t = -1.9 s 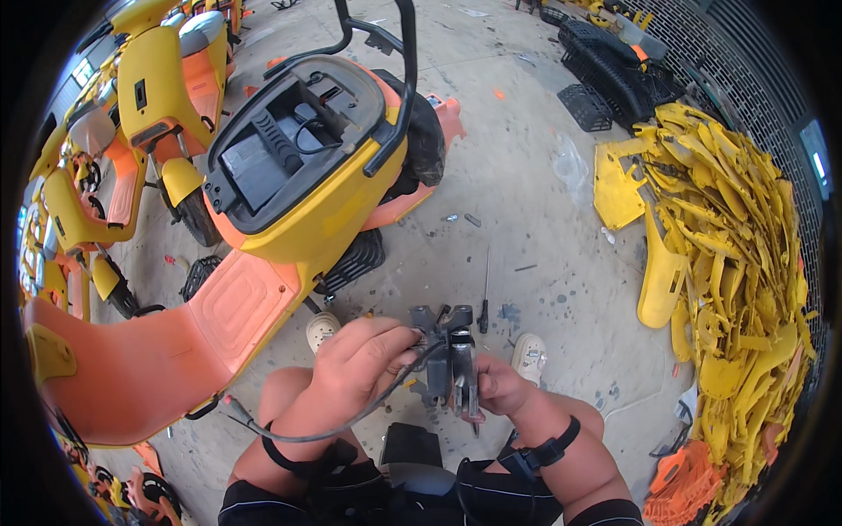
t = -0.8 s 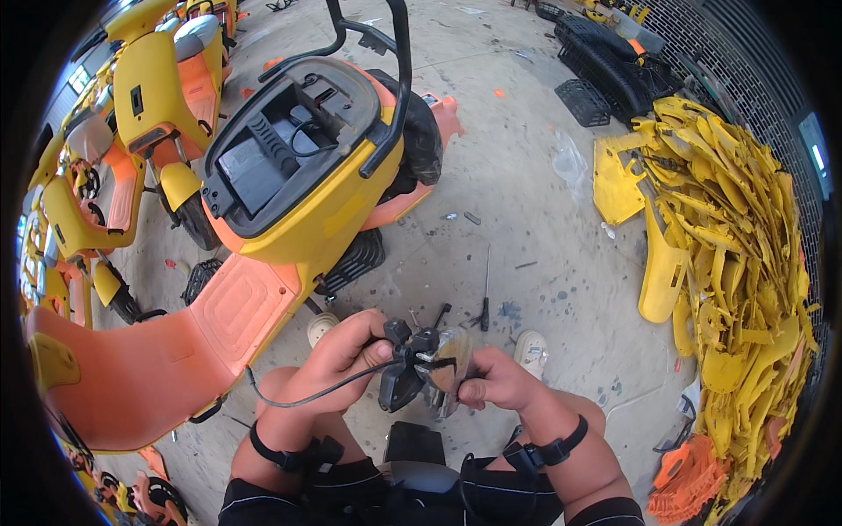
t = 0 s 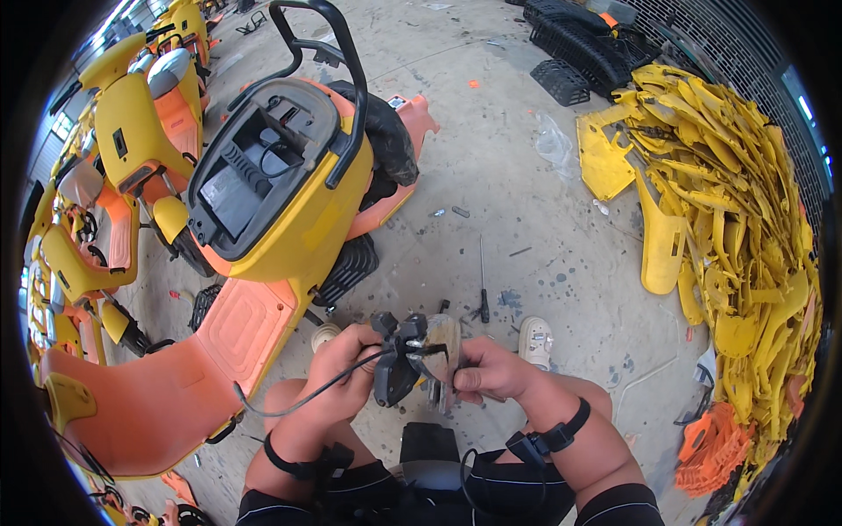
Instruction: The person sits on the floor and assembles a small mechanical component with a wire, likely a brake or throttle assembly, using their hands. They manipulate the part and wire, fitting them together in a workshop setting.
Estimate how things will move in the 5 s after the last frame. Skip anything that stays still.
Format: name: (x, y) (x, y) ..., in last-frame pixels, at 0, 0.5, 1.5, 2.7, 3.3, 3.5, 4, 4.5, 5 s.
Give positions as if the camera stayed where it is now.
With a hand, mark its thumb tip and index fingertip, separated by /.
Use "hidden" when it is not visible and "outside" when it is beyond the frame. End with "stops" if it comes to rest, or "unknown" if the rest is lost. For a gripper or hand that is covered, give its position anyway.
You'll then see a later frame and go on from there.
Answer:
black brake lever assembly with wire: (397, 356) (405, 385) (413, 402) (415, 379) (397, 338) (396, 367) (402, 333) (395, 371) (394, 315)
large adjustable wrench: (445, 364) (455, 375) (462, 383) (464, 368) (437, 364) (443, 362) (445, 354) (442, 360) (435, 349)
left hand: (380, 348)/(379, 344) (391, 357)/(396, 376) (395, 383)/(403, 393) (402, 361)/(408, 372) (377, 340)/(375, 331) (385, 357)/(393, 355) (387, 331)/(388, 325) (382, 354)/(391, 365) (376, 320)/(379, 309)
right hand: (458, 380)/(438, 383) (465, 391)/(451, 376) (478, 401)/(462, 387) (478, 383)/(464, 375) (457, 359)/(438, 391) (461, 380)/(444, 381) (461, 352)/(444, 378) (451, 374)/(442, 374) (449, 339)/(435, 368)

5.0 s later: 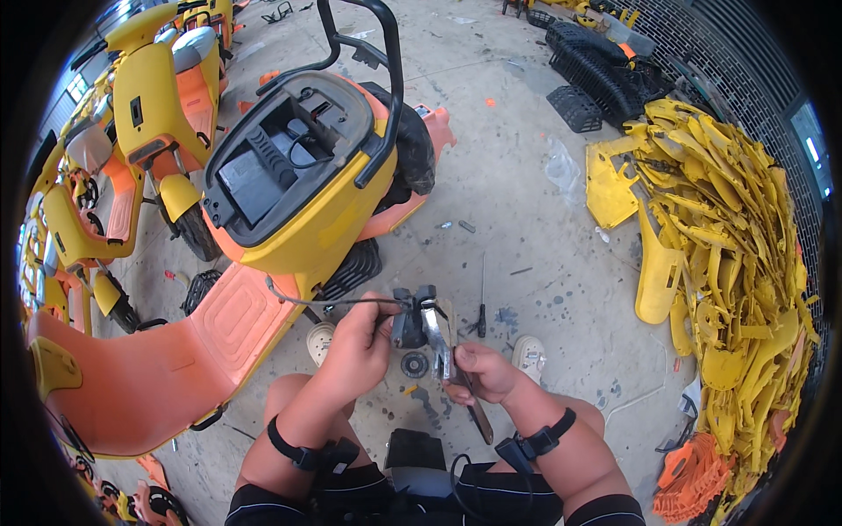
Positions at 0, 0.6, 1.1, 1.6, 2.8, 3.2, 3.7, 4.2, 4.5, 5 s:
black brake lever assembly with wire: (410, 318) (410, 328) (391, 335) (398, 337) (413, 328) (418, 350) (407, 377) (420, 363) (419, 378) (422, 350)
large adjustable wrench: (446, 355) (446, 360) (454, 363) (453, 361) (453, 358) (458, 367) (457, 380) (460, 375) (465, 375) (459, 368)
left hand: (391, 322)/(396, 312) (391, 320)/(392, 306) (383, 320)/(390, 296) (395, 321)/(394, 294) (399, 322)/(399, 303) (395, 335)/(404, 327) (394, 356)/(392, 366) (398, 344)/(398, 340) (398, 357)/(394, 370) (394, 339)/(395, 333)
right hand: (461, 346)/(443, 374) (459, 362)/(434, 376) (467, 373)/(433, 374) (461, 373)/(435, 380) (476, 361)/(441, 382) (481, 375)/(446, 390) (472, 390)/(450, 395) (481, 383)/(450, 396) (481, 383)/(464, 388) (481, 369)/(450, 392)

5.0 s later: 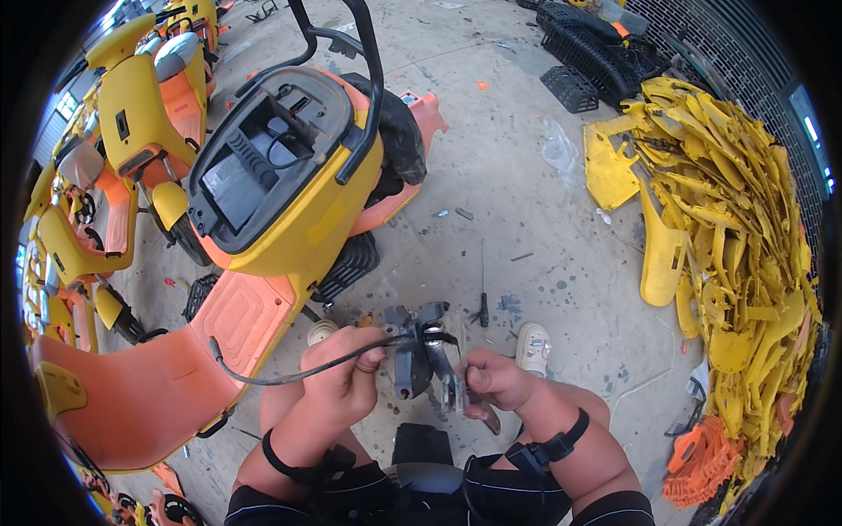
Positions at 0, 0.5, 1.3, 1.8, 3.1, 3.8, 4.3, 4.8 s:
black brake lever assembly with wire: (412, 354) (420, 344) (405, 355) (403, 349) (393, 383) (398, 388) (396, 324) (409, 320)
large adjustable wrench: (454, 370) (462, 354) (455, 357) (444, 364) (440, 372) (443, 375) (434, 360) (447, 354)
left hand: (382, 344)/(383, 338) (397, 346)/(393, 336) (382, 334)/(387, 336) (380, 342)/(377, 331) (384, 361)/(388, 373) (373, 360)/(376, 381) (377, 324)/(379, 328) (389, 322)/(391, 318)
right hand: (477, 371)/(447, 394) (484, 359)/(458, 376) (471, 371)/(448, 379) (469, 372)/(435, 393) (453, 384)/(449, 382) (457, 384)/(442, 381) (449, 354)/(431, 381) (463, 349)/(442, 378)

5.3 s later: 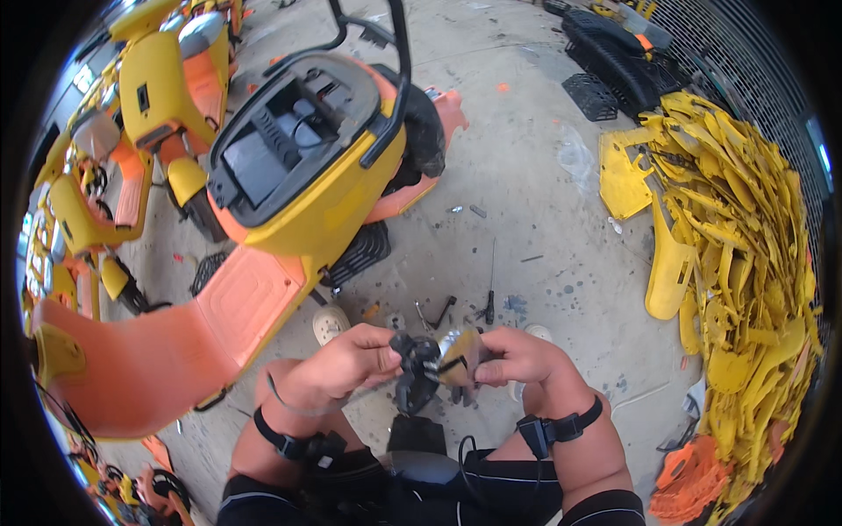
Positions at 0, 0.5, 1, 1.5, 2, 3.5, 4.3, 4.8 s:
black brake lever assembly with wire: (416, 372) (420, 311) (416, 372) (407, 340) (413, 373) (390, 353) (413, 307) (400, 319)
large adjustable wrench: (462, 358) (455, 346) (461, 358) (456, 344) (458, 365) (439, 350) (430, 354) (436, 346)
left hand: (403, 350)/(410, 364) (399, 308)/(405, 297) (406, 359)/(414, 366) (393, 325)/(396, 319) (406, 351)/(414, 357) (389, 332)/(389, 329) (394, 313)/(396, 314) (402, 316)/(409, 308)
right hand: (475, 374)/(469, 372) (472, 340)/(447, 364) (477, 375)/(469, 367) (469, 358)/(453, 370) (475, 379)/(465, 368) (458, 374)/(444, 379) (446, 372)/(443, 374) (454, 369)/(449, 375)

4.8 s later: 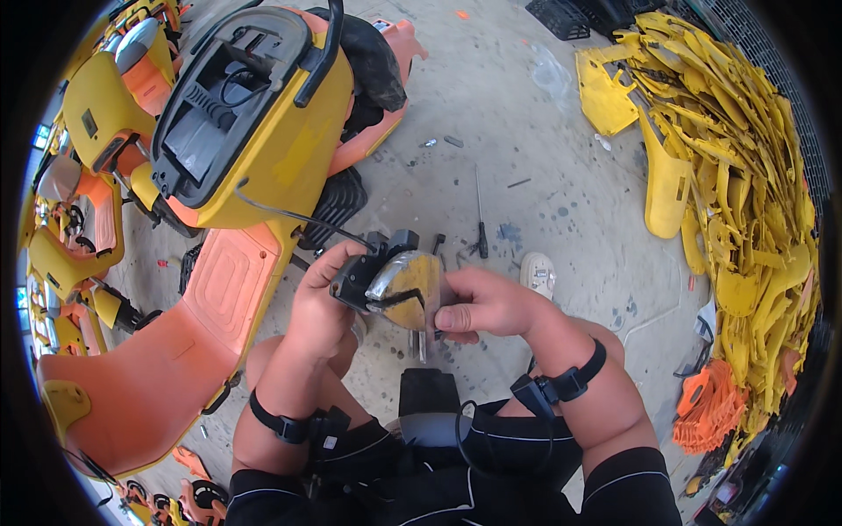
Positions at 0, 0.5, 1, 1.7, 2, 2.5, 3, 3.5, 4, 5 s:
black brake lever assembly with wire: (364, 272) (376, 287) (383, 282) (381, 287) (385, 288) (383, 289) (399, 275) (403, 274) (415, 282) (394, 305)
large adjustable wrench: (413, 296) (442, 306) (448, 302) (448, 307) (453, 306) (446, 307) (452, 291) (453, 291) (459, 307) (455, 300)
left hand: (367, 267)/(372, 257) (360, 255)/(369, 252) (364, 267)/(369, 263) (366, 273)/(369, 269) (371, 274)/(371, 269) (375, 272)/(375, 268) (377, 266)/(385, 259) (379, 266)/(385, 257) (385, 276)/(377, 259) (372, 281)/(377, 290)
right hand: (436, 321)/(435, 328) (467, 316)/(444, 328) (475, 311)/(445, 323) (472, 320)/(440, 324) (463, 328)/(447, 333) (466, 320)/(441, 330) (463, 308)/(443, 318) (478, 303)/(446, 320) (489, 311)/(447, 337) (478, 314)/(456, 324)

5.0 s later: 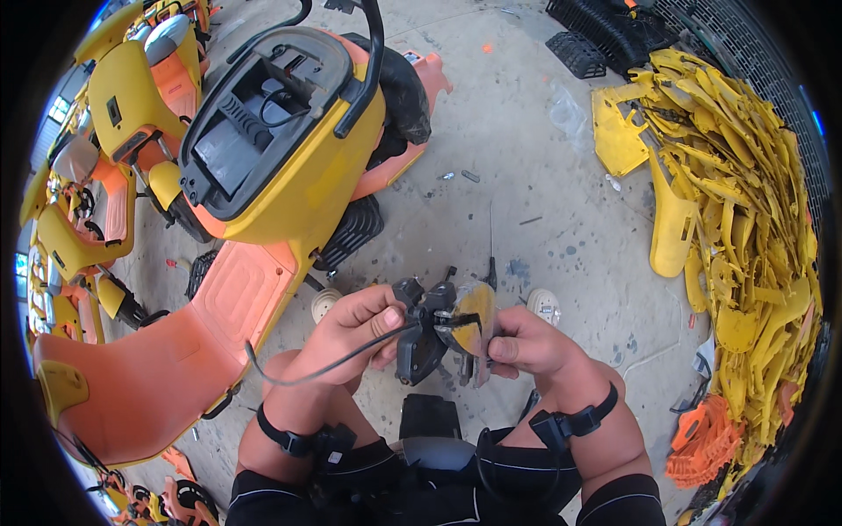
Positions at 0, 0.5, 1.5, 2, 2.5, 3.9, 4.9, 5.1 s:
black brake lever assembly with wire: (420, 334) (417, 328) (417, 352) (421, 337) (424, 322) (412, 344) (430, 318) (429, 309)
large adjustable wrench: (474, 333) (471, 332) (468, 350) (472, 337) (476, 321) (462, 336) (475, 319) (475, 313)
left hand: (402, 311)/(405, 319) (398, 304)/(400, 308) (394, 309)/(402, 335) (404, 306)/(400, 311) (406, 311)/(405, 308) (406, 327)/(407, 323) (418, 308)/(415, 287) (412, 297)/(411, 282)
right hand: (496, 347)/(472, 354) (493, 345)/(468, 354) (489, 360)/(467, 366) (491, 353)/(465, 360) (490, 339)/(476, 347) (483, 356)/(464, 366) (493, 334)/(479, 348) (490, 329)/(473, 347)

